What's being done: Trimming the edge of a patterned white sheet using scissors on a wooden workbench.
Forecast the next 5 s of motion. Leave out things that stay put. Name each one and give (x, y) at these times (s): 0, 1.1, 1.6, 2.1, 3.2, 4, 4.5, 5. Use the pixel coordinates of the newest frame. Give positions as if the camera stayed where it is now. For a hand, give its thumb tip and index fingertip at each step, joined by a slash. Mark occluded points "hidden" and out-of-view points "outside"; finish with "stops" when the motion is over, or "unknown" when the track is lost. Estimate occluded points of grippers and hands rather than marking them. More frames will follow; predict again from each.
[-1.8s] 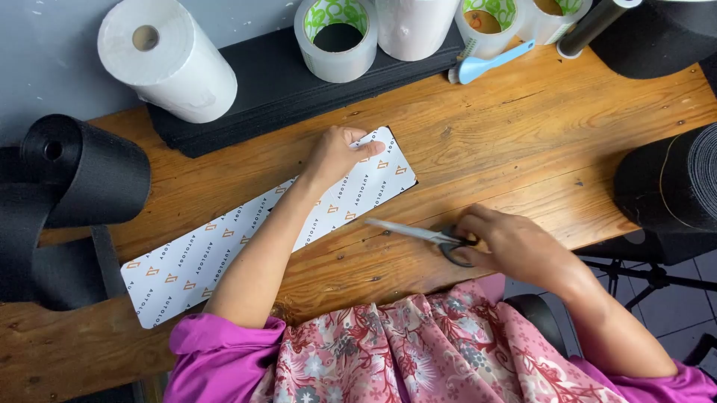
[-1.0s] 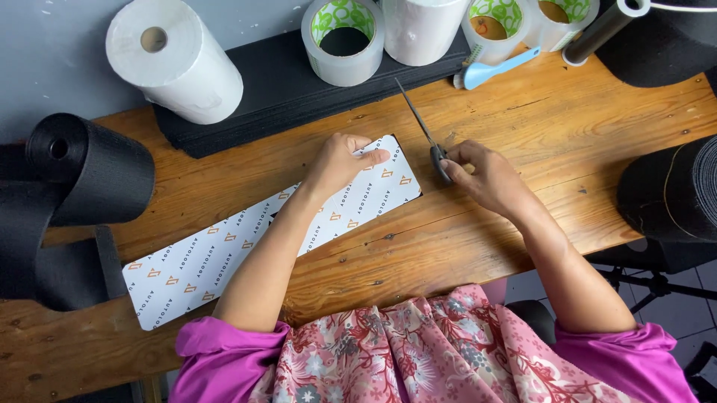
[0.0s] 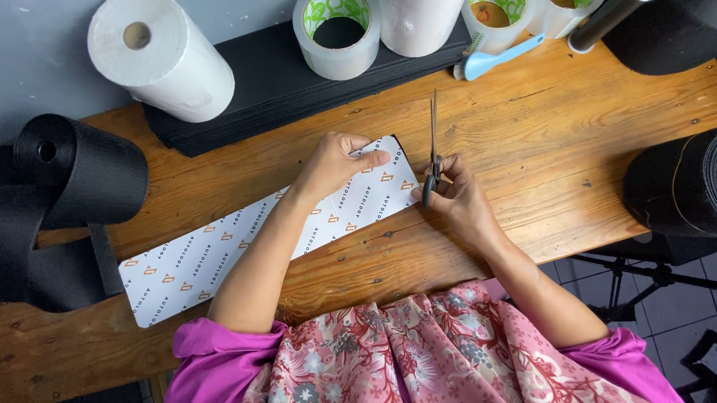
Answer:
black-handled scissors: (434, 159) (428, 206) stops
right hand: (413, 192)/(432, 173) (428, 230)/(434, 244) (426, 224)/(431, 242) (422, 222)/(430, 240) (420, 225)/(433, 238) (422, 229)/(438, 235) stops

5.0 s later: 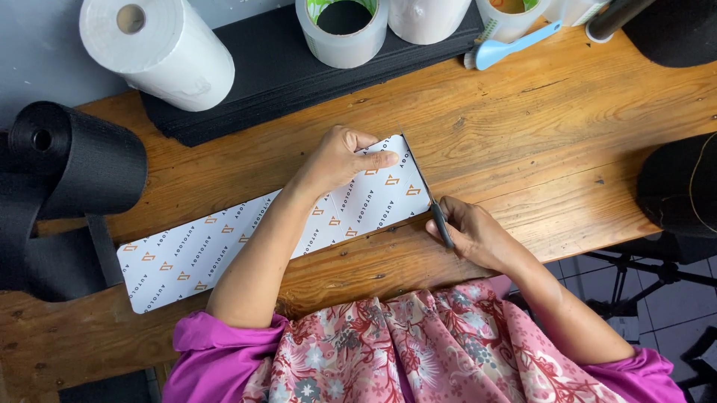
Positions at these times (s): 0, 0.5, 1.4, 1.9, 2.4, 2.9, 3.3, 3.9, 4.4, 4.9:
black-handled scissors: (430, 197) (429, 191) (427, 187) (448, 183) (466, 171) (437, 194) (430, 194) stops
right hand: (428, 223)/(445, 230) (426, 222)/(448, 224) (426, 216)/(444, 224) (447, 214)/(459, 208) (452, 204)/(459, 209) (435, 224)/(449, 232) (433, 218)/(441, 237) (432, 218)/(439, 241) (430, 223)/(445, 238) (428, 223)/(443, 238)

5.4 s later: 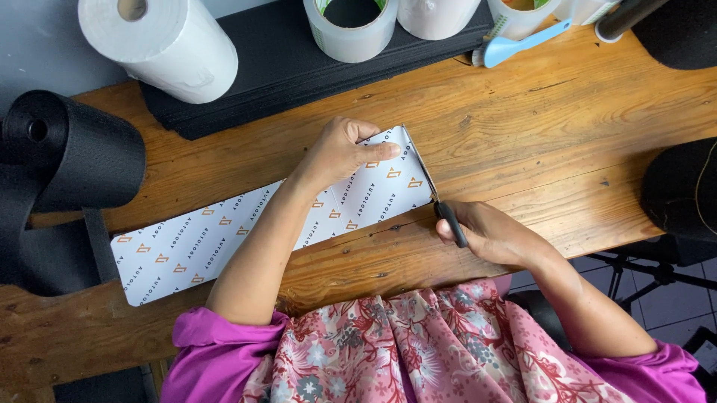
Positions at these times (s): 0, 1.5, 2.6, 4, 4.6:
black-handled scissors: (434, 194) (433, 192) (434, 182) (435, 151) (438, 150)
patterned white sheet with black backing: (272, 217) (273, 218) (268, 219) (258, 223) (258, 226)
left hand: (393, 152)/(381, 159) (393, 152)/(382, 159) (388, 145)/(378, 153) (389, 151)/(381, 153) (390, 149)/(389, 146)
right hand: (438, 224)/(447, 239) (432, 223)/(445, 238) (427, 211)/(432, 222) (406, 184)/(413, 185) (410, 185)/(418, 186)

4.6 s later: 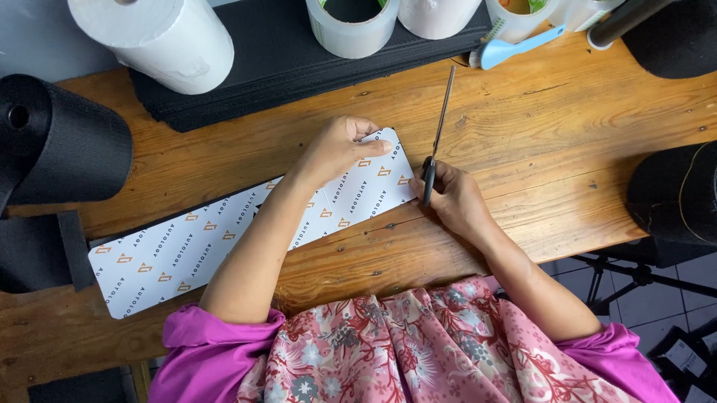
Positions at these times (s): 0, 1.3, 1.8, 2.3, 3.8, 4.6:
black-handled scissors: (435, 150) (435, 157) (431, 209) (423, 201) stops
left hand: (388, 148)/(387, 145) (392, 160)/(393, 131) (387, 157)/(371, 127) (385, 156)/(365, 125) stops
right hand: (406, 185)/(414, 186) (411, 189)/(415, 192) (429, 234)/(440, 256) (427, 223)/(432, 249) (420, 220)/(430, 245) (416, 220)/(428, 248)

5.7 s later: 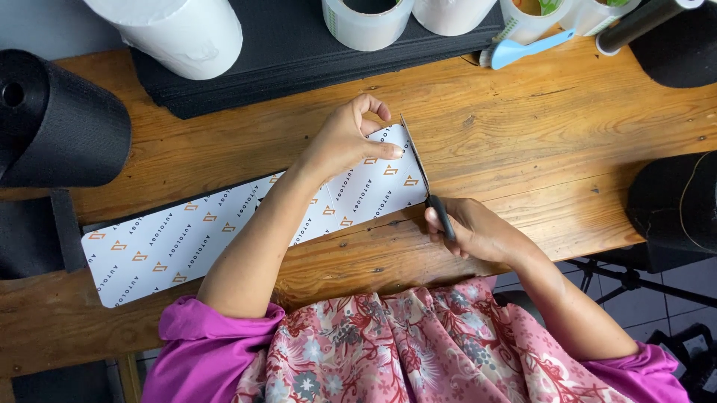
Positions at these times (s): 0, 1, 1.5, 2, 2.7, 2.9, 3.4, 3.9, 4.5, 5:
black-handled scissors: (427, 188) (426, 186) (426, 187) (425, 187) (426, 187) (426, 187) (445, 186) (430, 182) (433, 173) (437, 170)
left hand: (394, 155)/(387, 120) (394, 152)/(379, 117) (390, 150)/(375, 116) (391, 150)/(375, 116) (388, 149)/(372, 116) (391, 150)/(375, 119) (396, 157)/(393, 136) (400, 161)/(399, 139) stops
right hand: (424, 211)/(434, 236) (424, 211)/(438, 234) (421, 212)/(438, 234) (420, 214)/(437, 235) (420, 214)/(439, 232) (422, 215)/(440, 234) (439, 221)/(451, 227) (430, 208)/(444, 222) (445, 201)/(459, 217) (447, 197)/(463, 213)

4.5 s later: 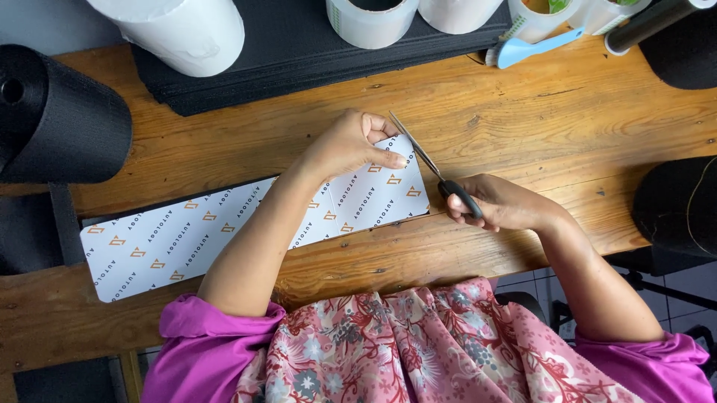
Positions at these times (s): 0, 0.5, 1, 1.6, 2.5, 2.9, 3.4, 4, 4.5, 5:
black-handled scissors: (437, 174) (441, 171) (438, 170) (456, 126) (435, 139) (424, 147) (422, 148) (435, 138) (420, 147) (420, 146)
patterned white sheet with black backing: (255, 219) (256, 219) (256, 218) (257, 204) stops
left hand: (405, 165)/(403, 143) (406, 167)/(404, 144) (406, 166)/(404, 143) (399, 136)/(398, 113) (400, 135)/(401, 112) (399, 139)/(400, 114) (400, 142)/(401, 117) (399, 144)/(400, 118) (401, 136)/(400, 120) (405, 132)/(397, 125)
right hand: (449, 203)/(463, 219) (451, 198)/(467, 214) (450, 199)/(463, 213) (431, 164)/(433, 168) (421, 176)/(428, 171) (428, 182)/(434, 174) (427, 183)/(436, 178) (418, 177)/(426, 175) (427, 181)/(437, 176) (423, 180)/(433, 177)

